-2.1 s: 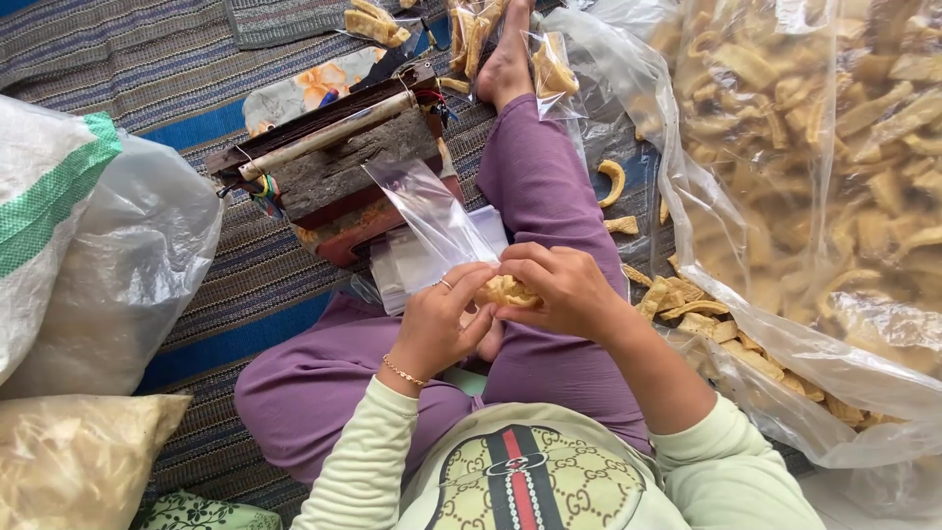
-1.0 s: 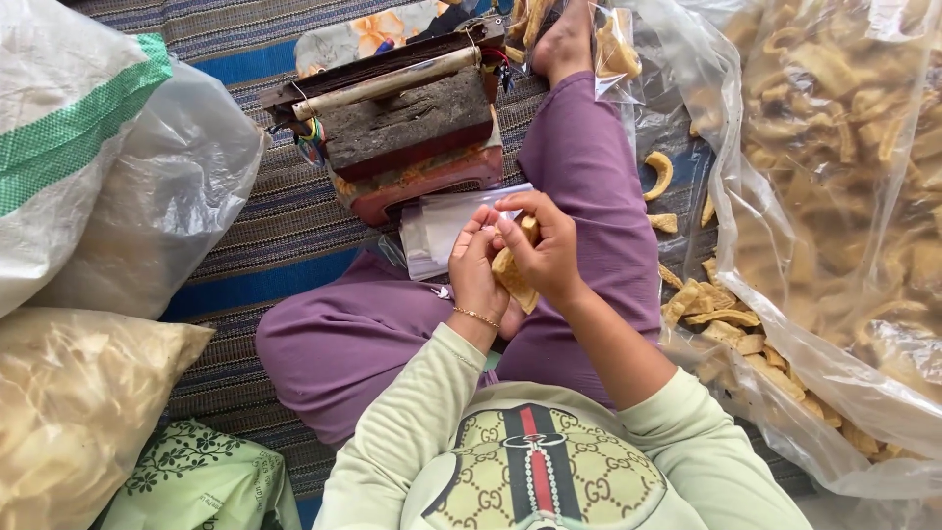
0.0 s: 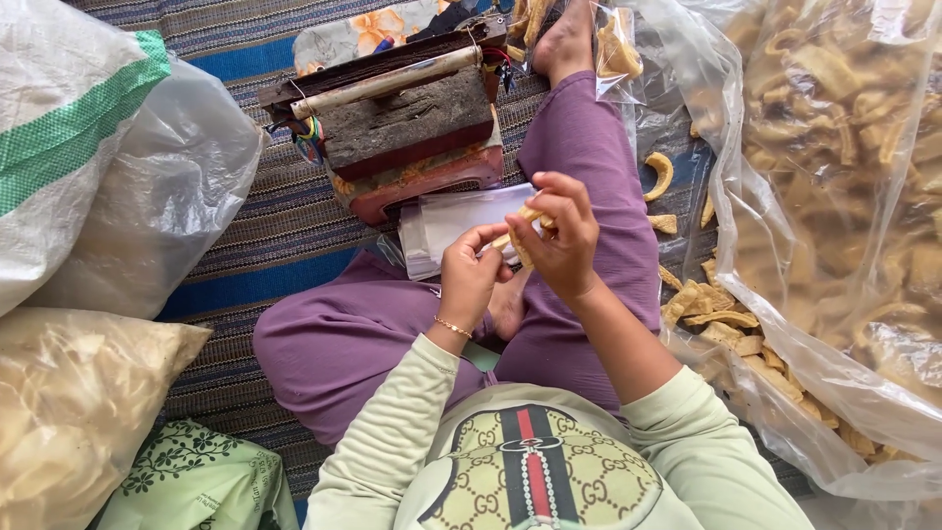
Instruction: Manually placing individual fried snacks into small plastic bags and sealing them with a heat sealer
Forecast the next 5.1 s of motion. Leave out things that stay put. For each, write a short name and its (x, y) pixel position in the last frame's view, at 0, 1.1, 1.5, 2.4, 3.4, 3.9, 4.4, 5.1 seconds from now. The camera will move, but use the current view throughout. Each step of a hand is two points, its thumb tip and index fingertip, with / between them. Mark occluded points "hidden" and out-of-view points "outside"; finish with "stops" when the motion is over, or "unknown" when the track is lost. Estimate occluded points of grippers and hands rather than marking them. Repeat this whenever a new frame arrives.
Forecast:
small clear plastic bag: (503, 236) (495, 241) (480, 259) (515, 344) (502, 330) (499, 258) (478, 234) (473, 234)
bunch of fried snack sticks: (518, 236) (515, 235) (487, 273) (517, 356) (507, 343) (507, 272) (488, 254) (483, 254)
crumpled beige cloth: hidden hidden hidden hidden (720, 425) (699, 440) (667, 438) (667, 438)
left hand: (494, 257)/(504, 227) (474, 262)/(482, 216) (471, 266)/(478, 216) (513, 357)/(527, 339) (499, 320)/(512, 294) (477, 245)/(496, 215) (456, 233)/(470, 198) (449, 234)/(461, 197)
right hand: (504, 212)/(526, 200) (549, 220)/(541, 212) (475, 287)/(470, 261) (536, 306)/(518, 309) outside outside outside outside

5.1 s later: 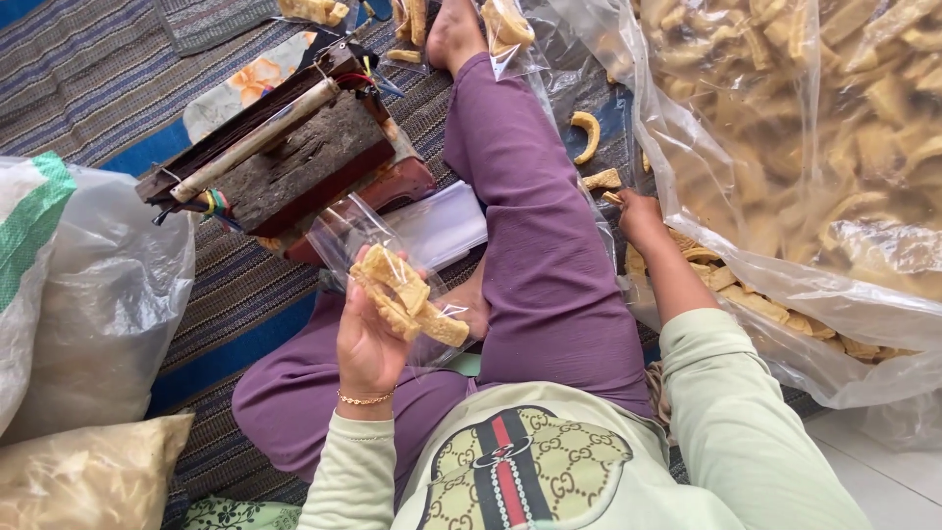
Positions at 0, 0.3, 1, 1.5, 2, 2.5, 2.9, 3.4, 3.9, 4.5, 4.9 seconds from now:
small clear plastic bag: (389, 280) (404, 281) (447, 332) (427, 333) (412, 343) (398, 336) (368, 278) (338, 219) (334, 227) (356, 320) (377, 349)
bunch of fried snack sticks: (405, 296) (411, 295) (449, 335) (430, 344) (412, 343) (394, 338) (372, 283) (349, 234) (342, 244) (362, 338) (399, 363)
small fried snack piece: (612, 197) (588, 165) (461, 315) hidden hidden hidden hidden hidden hidden hidden hidden
left hand: (360, 290)/(366, 244) (438, 316)/(377, 243) (466, 332)/(454, 282) (410, 360)/(401, 285) (372, 349)/(373, 351) (358, 341)/(356, 328) (312, 271)/(316, 274) (266, 188)/(270, 192) (258, 198)/(263, 202) (281, 325)/(286, 321) (369, 344)/(334, 298)
right hand: outside (545, 109)/(533, 88) (471, 299)/(482, 297) (478, 289)/(467, 292) (472, 321)/(476, 318) (455, 319)/(451, 320) (381, 230)/(382, 228) (339, 138)/(343, 140) (341, 152)/(345, 153) (419, 285)/(412, 268) (428, 358)/(410, 326)

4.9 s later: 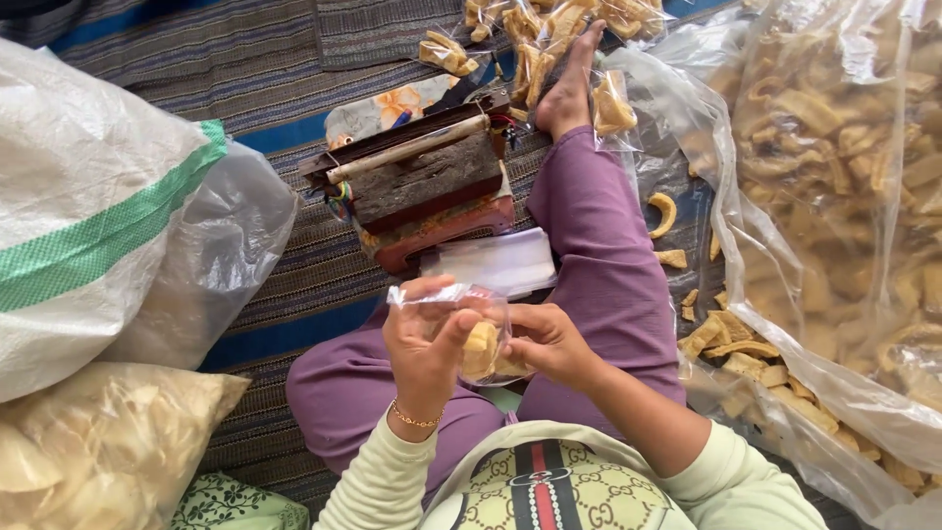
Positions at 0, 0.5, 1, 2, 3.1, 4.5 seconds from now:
small clear plastic bag: hidden hidden (473, 261) (609, 391) (454, 313) (533, 359)
bunch of fried snack sticks: hidden hidden hidden (690, 306) (714, 273) (541, 355)
left hand: (474, 317)/(447, 274) (484, 286)/(470, 265) (455, 277)/(447, 257) (558, 359)/(540, 329) (438, 332)/(441, 319) (522, 361)/(523, 321)
right hand: (497, 356)/(487, 323) (659, 239)/(653, 211) (757, 306)/(775, 293) (695, 328)/(711, 305) (708, 294)/(729, 269) (540, 356)/(530, 320)

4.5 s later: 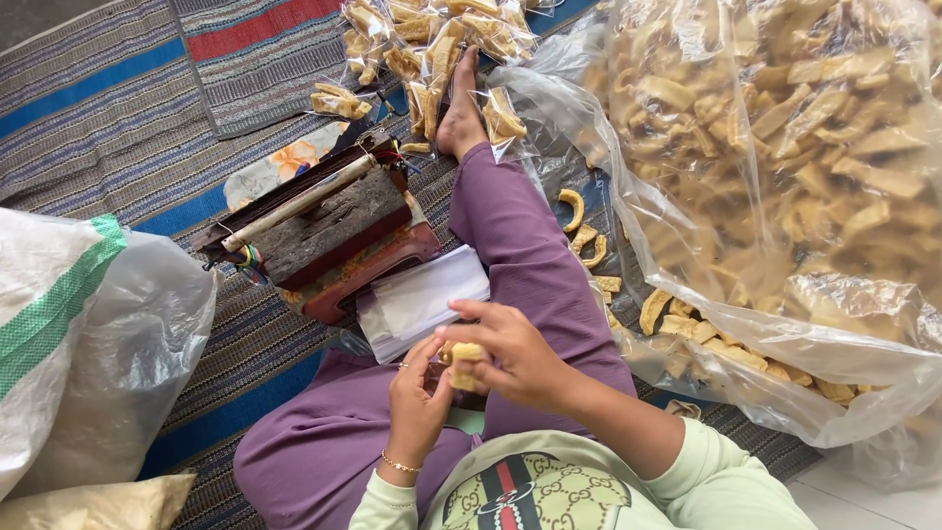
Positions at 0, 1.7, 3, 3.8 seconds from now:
small clear plastic bag: (459, 371) (488, 373) (492, 377) (506, 336)
bunch of fried snack sticks: (467, 365) (494, 372) (490, 388) (505, 346)
left hand: (454, 374)/(447, 335) outside/(428, 433) (496, 408)/(487, 356) (512, 360)/(507, 308)
right hand: (460, 367)/(443, 335) (486, 330)/(494, 329) (506, 352)/(494, 327) (509, 300)/(507, 289)

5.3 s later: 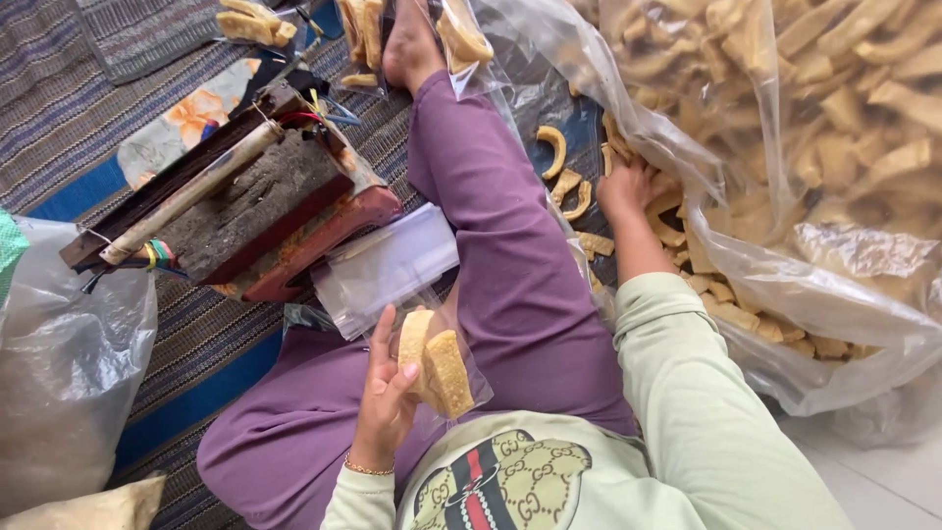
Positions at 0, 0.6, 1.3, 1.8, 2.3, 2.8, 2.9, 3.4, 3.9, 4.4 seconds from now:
small clear plastic bag: (434, 358) (448, 349) (439, 363) (448, 352) (449, 351) (437, 376) (441, 382) (439, 381) (426, 390) (402, 376)
bunch of fried snack sticks: (433, 364) (440, 347) (438, 379) (449, 371) (450, 368) (440, 386) (444, 392) (443, 393) (430, 400) (409, 390)
curved fried snack piece: (615, 140) (605, 189) (617, 171) hidden hidden hidden hidden hidden hidden hidden
left hand: (420, 374)/(392, 308) (422, 362)/(403, 291) (441, 402)/(427, 318) (452, 389)/(433, 310) (452, 387)/(433, 309) (440, 399)/(423, 326) (439, 400)/(426, 330) (439, 402)/(428, 335) (424, 409)/(414, 342) (412, 402)/(386, 328)
right hand: (604, 179)/(615, 164) (600, 189)/(615, 175) (609, 179)/(629, 137) (587, 260)/(581, 253) (598, 203)/(583, 199) (590, 245)/(590, 228) (592, 248)/(592, 228) (587, 238)/(590, 232) (601, 225)/(604, 231) (595, 224)/(608, 220)

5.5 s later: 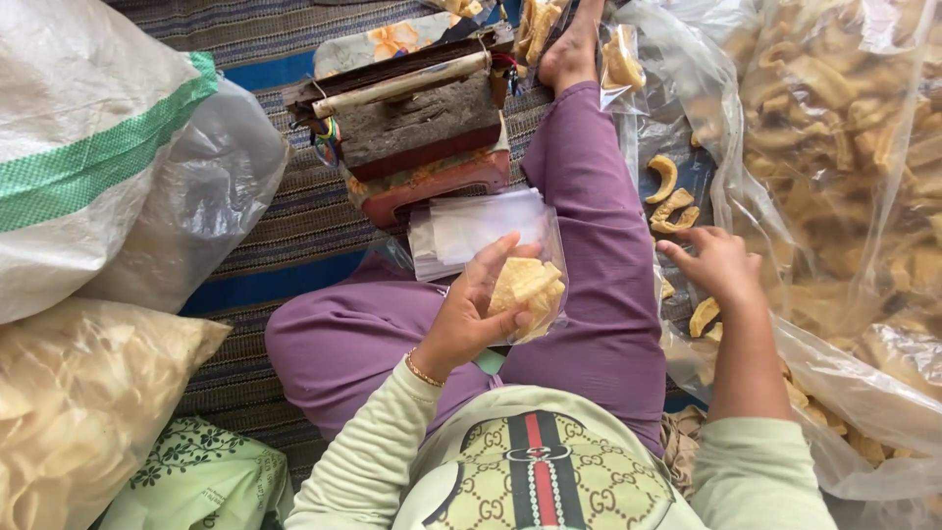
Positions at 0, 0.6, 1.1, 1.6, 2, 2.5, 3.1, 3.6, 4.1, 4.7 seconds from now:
small clear plastic bag: (525, 280) (519, 293) (505, 288) (475, 226) (446, 169) (446, 168) (484, 287) (472, 307) hidden hidden
bunch of fried snack sticks: (525, 293) (520, 299) (502, 291) (484, 230) (450, 185) (450, 184) (479, 296) (494, 324) hidden hidden
left hand: (533, 324)/(517, 236) (494, 293)/(498, 274) (459, 271)/(453, 271) (438, 223)/(436, 226) (391, 122)/(391, 125) (391, 122)/(388, 125) (449, 247)/(449, 247) (492, 299)/(470, 264) (492, 246)/(475, 220) (479, 269)/(462, 239)
right hand: (660, 239)/(677, 239) (564, 282)/(557, 278) (559, 271)/(557, 275) (506, 213)/(503, 216) (465, 98)/(466, 103) (465, 96)/(466, 102) (529, 231)/(522, 235) (499, 348)/(490, 329) (656, 207)/(648, 180) (672, 197)/(699, 198)

